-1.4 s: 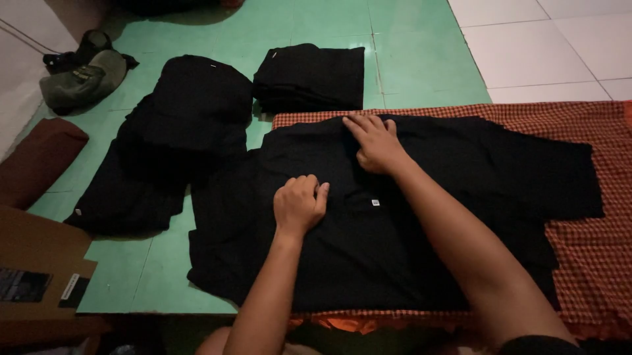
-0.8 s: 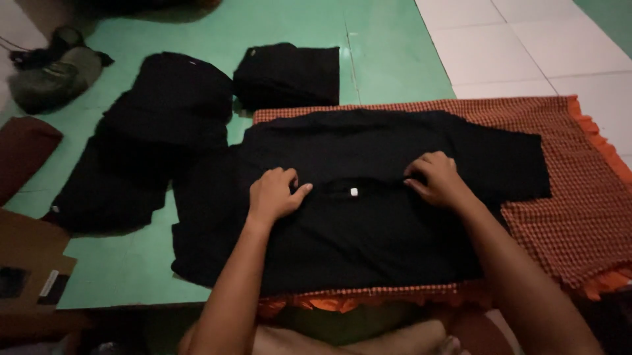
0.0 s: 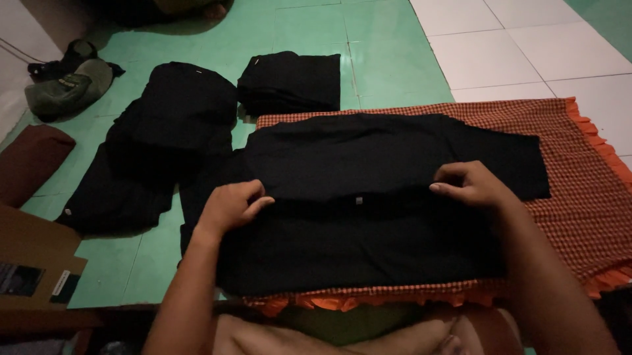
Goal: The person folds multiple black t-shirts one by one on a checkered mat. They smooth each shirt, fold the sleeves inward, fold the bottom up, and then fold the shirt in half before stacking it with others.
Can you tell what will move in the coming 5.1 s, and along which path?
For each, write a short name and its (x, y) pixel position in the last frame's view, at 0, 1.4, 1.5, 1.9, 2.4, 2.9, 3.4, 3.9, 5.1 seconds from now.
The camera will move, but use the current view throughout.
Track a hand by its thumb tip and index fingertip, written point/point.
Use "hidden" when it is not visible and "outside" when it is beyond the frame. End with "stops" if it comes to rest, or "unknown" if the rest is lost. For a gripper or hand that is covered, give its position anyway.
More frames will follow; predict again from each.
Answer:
black t-shirt: (360, 227) (348, 188) (348, 188) (350, 192) (353, 183) (354, 189) (350, 192) (343, 196) (350, 194)
left hand: (271, 201)/(258, 199) (264, 198)/(248, 187) (257, 227)/(240, 211) (250, 249)/(258, 233) (229, 223)/(239, 218) (233, 242)/(238, 246) (436, 225)/(433, 186) (474, 197)/(458, 163) (472, 190)/(455, 154)
right hand: (432, 187)/(433, 188) (439, 184)/(448, 166) (460, 212)/(468, 195) (475, 237)/(460, 217) (501, 198)/(493, 189) (495, 228)/(492, 224) (489, 164)/(503, 164) (481, 154)/(494, 154) (488, 140)/(491, 143)

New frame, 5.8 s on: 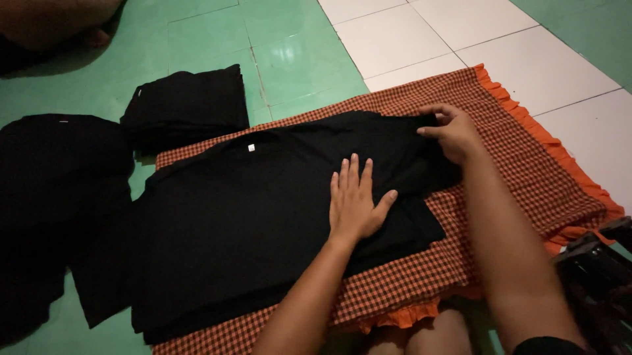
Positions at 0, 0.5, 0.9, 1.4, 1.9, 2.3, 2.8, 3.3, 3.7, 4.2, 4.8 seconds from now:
black t-shirt: (278, 222) (272, 225) (266, 224) (267, 225) (262, 226) (259, 226) (260, 227) (275, 220) stops
left hand: (398, 195)/(369, 163) (365, 144)/(360, 125) (362, 130)/(356, 122) (388, 129)/(376, 121) (399, 127)/(394, 122) (400, 114)/(397, 112) (397, 107)/(392, 114) (372, 169)/(345, 129) (367, 158)/(346, 124) (412, 230)/(372, 181) (115, 281)/(94, 266)
right hand: (418, 133)/(422, 106) (427, 143)/(431, 129) (418, 157)/(417, 141) (415, 159)/(414, 143) (412, 159)/(415, 122) (421, 162)/(416, 135) (422, 164)/(420, 136) (370, 167)/(369, 130) (369, 170)/(371, 136) (366, 169)/(360, 136) (309, 178)/(277, 151)

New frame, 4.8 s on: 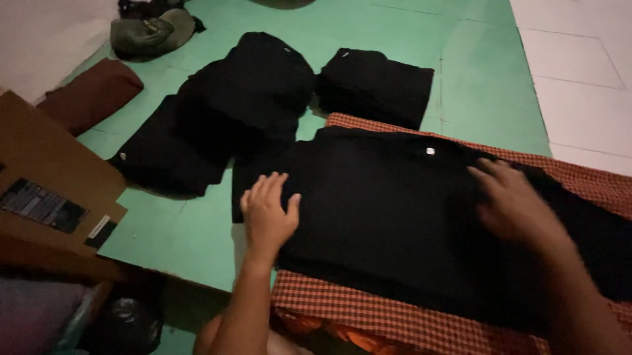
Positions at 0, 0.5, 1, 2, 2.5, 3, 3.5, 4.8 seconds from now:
black t-shirt: (410, 222) (435, 228) (435, 225) (431, 223) (424, 220) (428, 222) (439, 224) (431, 222)
left hand: (296, 197)/(285, 175) (286, 193)/(265, 188) (286, 210)/(276, 200) (267, 201)/(263, 188) (270, 204)/(260, 192) (263, 201)/(251, 194) (306, 193)/(287, 166) (322, 196)/(315, 166)
right hand: (484, 209)/(472, 168) (305, 154)/(301, 143) (289, 163)/(291, 156) (295, 155)/(291, 149) (277, 140)/(266, 143) (269, 147)/(259, 142) (320, 155)/(315, 143) (349, 119)/(351, 88)

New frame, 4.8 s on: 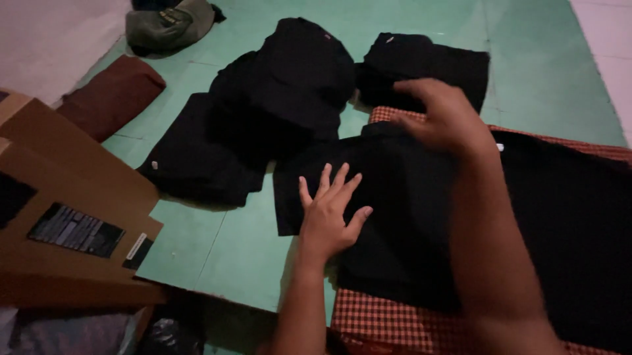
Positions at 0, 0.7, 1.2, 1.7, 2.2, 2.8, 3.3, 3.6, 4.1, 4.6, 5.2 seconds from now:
left hand: (372, 210)/(359, 175) (414, 253)/(382, 196) (474, 186)/(466, 141) (498, 240)/(473, 176) (503, 290)/(473, 223) (421, 273)/(392, 219) (438, 242)/(404, 183) (474, 224)/(437, 170) (500, 259)/(469, 203) (467, 276)/(432, 217) (435, 274)/(401, 222)
right hand: (395, 119)/(394, 83) (474, 165)/(493, 125) (501, 203)/(536, 148) (576, 202)/(596, 167) (527, 285)/(557, 226) (555, 303)/(584, 248) (540, 282)/(567, 230) (545, 262)/(565, 216) (539, 264)/(568, 215) (562, 293)/(596, 248) (462, 265)/(475, 219)

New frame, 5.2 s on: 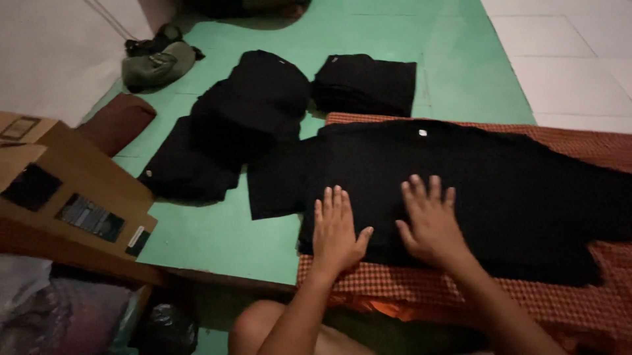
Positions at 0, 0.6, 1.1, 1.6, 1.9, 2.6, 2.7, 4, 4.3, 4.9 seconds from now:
black t-shirt: (262, 93) (262, 93) (264, 90) (268, 91) (281, 103) (397, 213) (412, 214) (440, 178) (423, 179) (421, 175)
left hand: (373, 230)/(344, 193) (315, 186)/(314, 181) (280, 183)/(275, 176) (276, 178)/(271, 166) (254, 182)/(278, 163) (362, 192)/(368, 171) (377, 181)/(374, 155) (392, 150)/(386, 145) (384, 151)/(370, 131) (401, 226)/(410, 200)
right hand: (400, 225)/(405, 186) (352, 202)/(358, 189) (272, 134)/(269, 118) (304, 103)/(299, 101) (311, 108)/(308, 104) (421, 224)/(442, 155) (437, 211)/(459, 151) (488, 176)/(493, 147) (458, 167)/(474, 144) (446, 229)/(449, 179)

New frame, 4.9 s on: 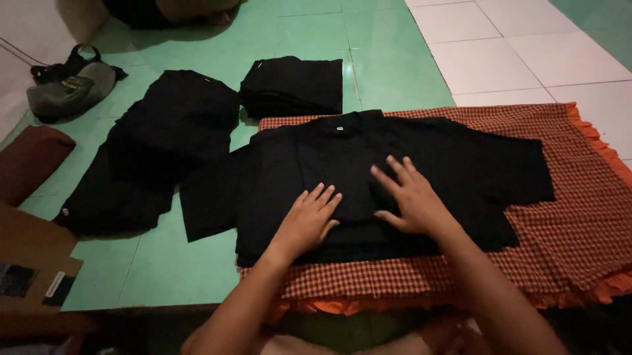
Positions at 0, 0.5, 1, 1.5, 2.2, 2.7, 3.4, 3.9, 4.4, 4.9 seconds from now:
black t-shirt: (348, 170) (353, 165) (353, 185) (352, 189) (359, 225) (359, 239) (359, 242) (362, 250) (360, 250) (359, 233)
left hand: (336, 222)/(341, 196) (318, 204)/(327, 191) (327, 201)/(320, 198) (314, 150)/(314, 135) (328, 274)/(330, 265) (339, 230)/(338, 210) (337, 276)/(343, 259) (348, 301)/(350, 282) (314, 202)/(319, 179) (312, 161)/(313, 154)
right hand: (378, 217)/(373, 170) (405, 194)/(394, 185) (393, 197)/(393, 183) (376, 154)/(380, 128) (415, 259)/(403, 251) (393, 255)/(386, 250) (396, 269)/(379, 260) (394, 285)/(379, 278) (390, 195)/(379, 178) (385, 154)/(379, 147)

